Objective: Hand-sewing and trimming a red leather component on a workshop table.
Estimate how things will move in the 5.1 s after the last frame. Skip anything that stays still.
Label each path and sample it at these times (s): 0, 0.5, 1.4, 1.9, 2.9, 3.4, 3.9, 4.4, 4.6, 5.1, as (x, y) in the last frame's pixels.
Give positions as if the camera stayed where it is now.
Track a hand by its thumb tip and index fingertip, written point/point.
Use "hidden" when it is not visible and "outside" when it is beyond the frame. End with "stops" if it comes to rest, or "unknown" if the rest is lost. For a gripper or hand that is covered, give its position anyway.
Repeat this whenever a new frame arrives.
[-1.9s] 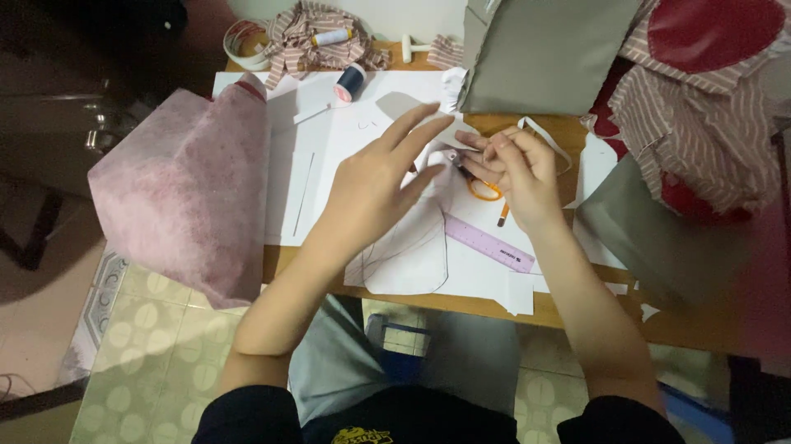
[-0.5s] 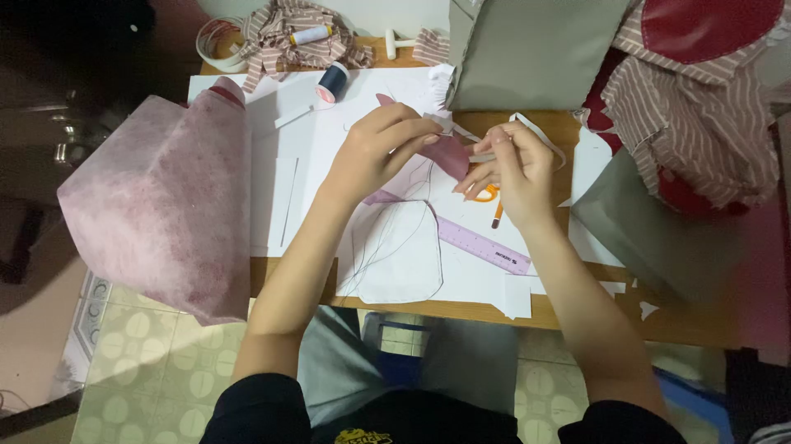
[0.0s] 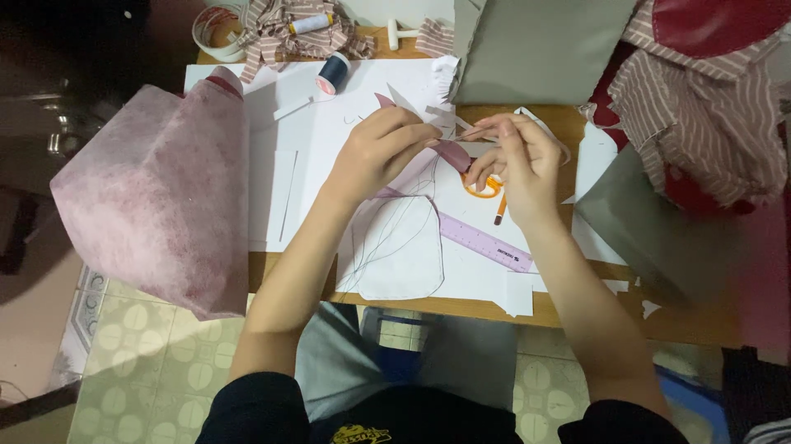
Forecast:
red leather piece with white backing: (431, 138) (426, 137) (420, 135) (419, 133) (422, 137) (411, 128) (409, 127) (410, 127) (412, 128) (414, 122)
black sewing thread with needle: (398, 220) (397, 218) (390, 212) (390, 211) (392, 215) (389, 209) (383, 208) (389, 209) stops
left hand: (433, 136)/(439, 135) (429, 135)/(432, 136) (423, 131)/(428, 132) (422, 130)/(425, 132) (430, 132)/(433, 129) (418, 124)/(424, 121) (415, 122)/(420, 122) (419, 125)/(422, 124) (421, 127)/(424, 125) (428, 127)/(431, 118)
right hand: (508, 125)/(483, 123) (518, 118)/(495, 121) (535, 112)/(518, 117) (544, 110)/(527, 117) (482, 141)/(480, 138) (521, 120)/(514, 121) (544, 113)/(534, 115) (532, 114)/(522, 116) (509, 121)/(504, 121) (478, 141)/(475, 139)

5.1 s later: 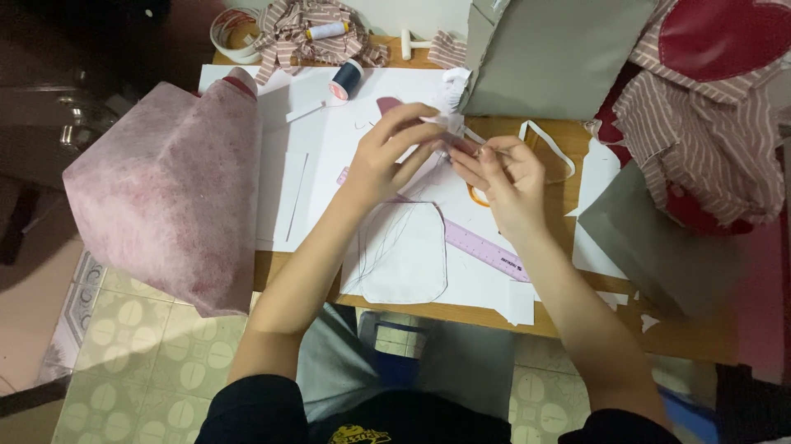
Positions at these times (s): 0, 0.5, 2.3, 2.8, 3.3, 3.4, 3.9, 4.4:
red leather piece with white backing: (426, 130) (427, 135) (501, 86) (498, 82) (508, 81) (507, 81) (457, 134) (463, 141)
black sewing thread with needle: (395, 220) (396, 221) hidden hidden (360, 208) (360, 209) (418, 211) (412, 216)
right hand: (487, 151)/(484, 149) (490, 149)/(489, 147) (574, 106)/(569, 108) (575, 106)/(570, 111) (581, 109)/(575, 113) (578, 109)/(572, 113) (541, 129)/(540, 130) (526, 142)/(527, 139)

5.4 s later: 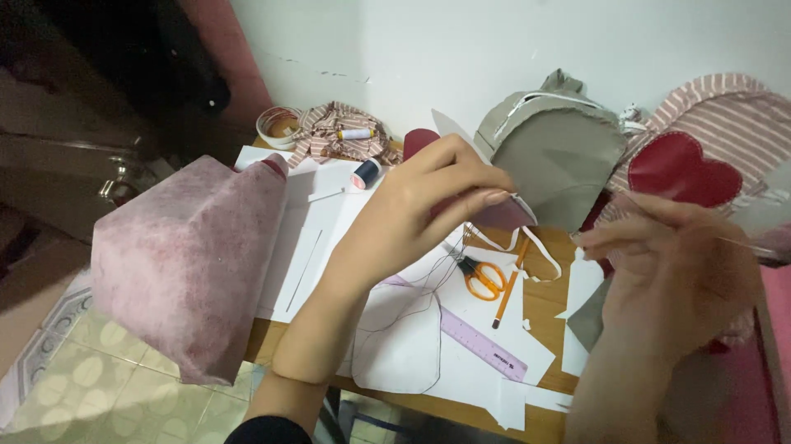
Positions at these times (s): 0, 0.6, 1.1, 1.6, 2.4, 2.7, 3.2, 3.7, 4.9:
red leather piece with white backing: (476, 183) (463, 228) (498, 201) (437, 148) (316, 104) (308, 132) (341, 144) (438, 221) (465, 187)
black sewing thread with needle: (426, 286) (450, 270) (469, 257) (410, 223) (348, 247) (334, 259) (338, 265) (384, 297) (389, 308)
left hand: (493, 194)/(510, 189) (511, 263)/(522, 248) (519, 199)/(530, 194) (464, 137)/(466, 144) (380, 148)/(402, 143) (361, 168)/(379, 166) (394, 143)/(403, 137) (467, 207)/(483, 192) (497, 192)/(499, 187)
right hand: (691, 230)/(660, 215) (741, 298)/(756, 278) (701, 239)/(675, 232) (609, 153)/(596, 181) (473, 200)/(532, 261) (479, 266)/(533, 316) (539, 247)/(592, 294) (507, 240)/(580, 265) (514, 172)/(560, 221)

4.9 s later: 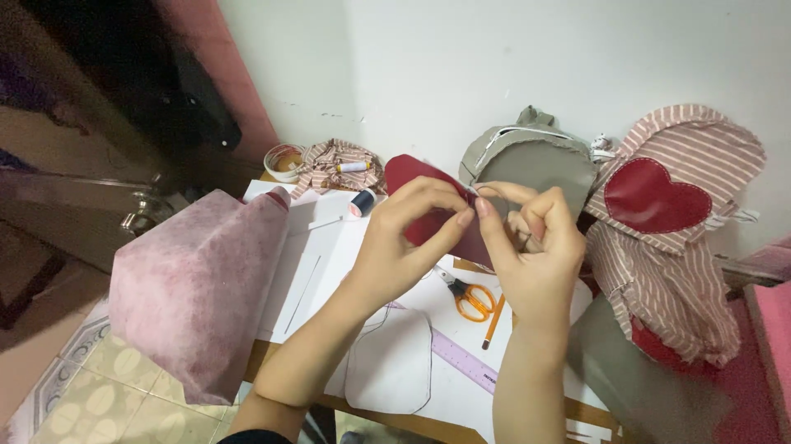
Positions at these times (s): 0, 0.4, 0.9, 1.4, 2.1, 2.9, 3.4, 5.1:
red leather piece with white backing: (442, 212) (438, 217) (445, 200) (440, 212) (452, 203) (438, 240) (411, 247) (510, 195)
black sewing thread with needle: (377, 321) (400, 286) (429, 265) (428, 278) (451, 226) (322, 283) outside (405, 322)
left hand: (470, 216)/(472, 212) (452, 212)/(455, 209) (429, 241)/(434, 236) (459, 216)/(460, 195) (408, 250)/(403, 279) outside outside outside
right hand: (486, 199)/(526, 241) (492, 196)/(527, 243) (512, 186)/(545, 232) (495, 196)/(534, 248) (523, 184)/(552, 237) (491, 198)/(521, 222) (437, 216)/(442, 225) (570, 174)/(593, 210)

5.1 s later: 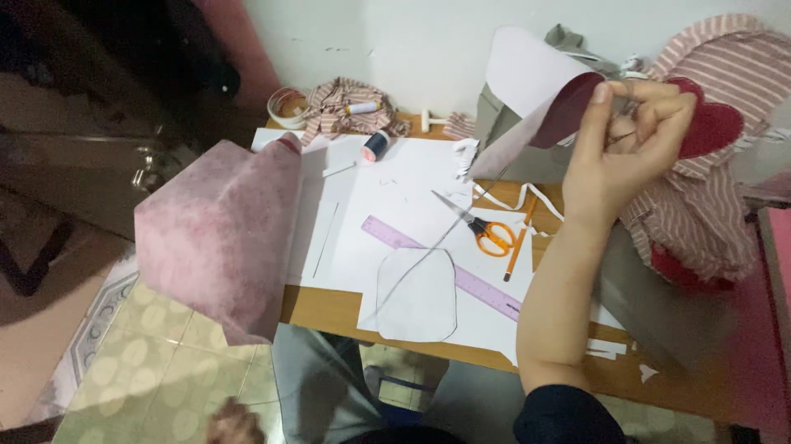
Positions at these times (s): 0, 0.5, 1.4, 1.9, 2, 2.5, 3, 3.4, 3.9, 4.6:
red leather piece with white backing: (544, 113) (536, 126) (478, 163) (467, 165) (465, 165) (462, 166) (464, 166) (459, 161) (440, 159) (403, 148)
black sewing thread with needle: (420, 261) (446, 267) (456, 256) (448, 250) (447, 248) (443, 248) (443, 246) (441, 249) (430, 245) (410, 216)
left hand: (210, 414)/(219, 417) (318, 415)/(325, 406) (484, 144)/(500, 126) (473, 149)/(482, 147) (471, 147)/(481, 145) (472, 144)/(482, 140) (472, 146)/(483, 143) (468, 145)/(475, 147) (446, 138)/(454, 138) (400, 116)/(406, 121)
right hand: (611, 85)/(633, 123) (593, 97)/(625, 132) (532, 151)/(582, 178) (538, 155)/(587, 173) (533, 153)/(579, 168) (511, 151)/(560, 169) (510, 156)/(564, 169) (516, 153)/(570, 166) (559, 139)/(610, 157) (659, 147)/(661, 154)

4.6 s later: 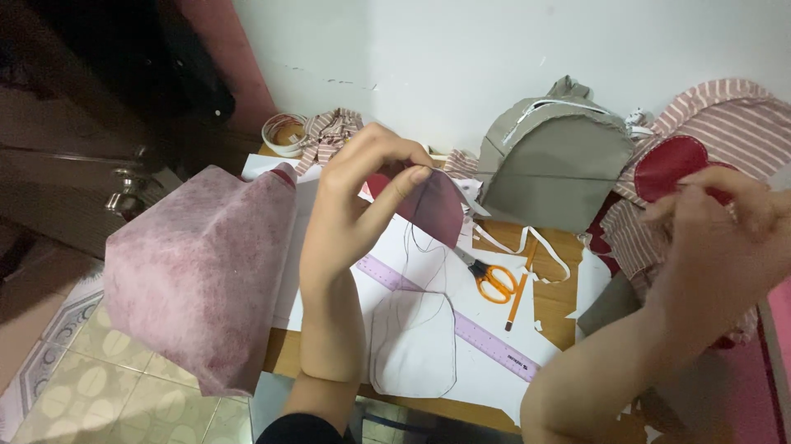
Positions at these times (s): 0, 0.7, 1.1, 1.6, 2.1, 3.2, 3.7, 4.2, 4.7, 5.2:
red leather piece with white backing: (424, 201) (425, 189) (474, 201) (490, 190) (511, 182) (670, 174) (685, 169) (709, 170) (645, 173) (505, 227)
black sewing thread with needle: (414, 259) (412, 251) (439, 293) (438, 301) (444, 298) (407, 268) (417, 293) (402, 292) (426, 301) (470, 273)
left hand: (423, 168)/(428, 172) (423, 153)/(429, 160) (496, 193)/(504, 195) (526, 193)/(521, 183) (517, 185)/(522, 203) (84, 396)/(86, 419) (99, 402)/(107, 405) (214, 302)/(187, 300) (294, 203)/(274, 165) (502, 196)/(511, 176)
right hand: (680, 207)/(684, 215) (740, 201)/(750, 187) (517, 209)/(579, 240) (545, 192)/(584, 242) (561, 185)/(606, 244) (747, 193)/(788, 233) (757, 190)/outside (784, 201)/outside (711, 188)/(745, 219) (539, 204)/(599, 240)

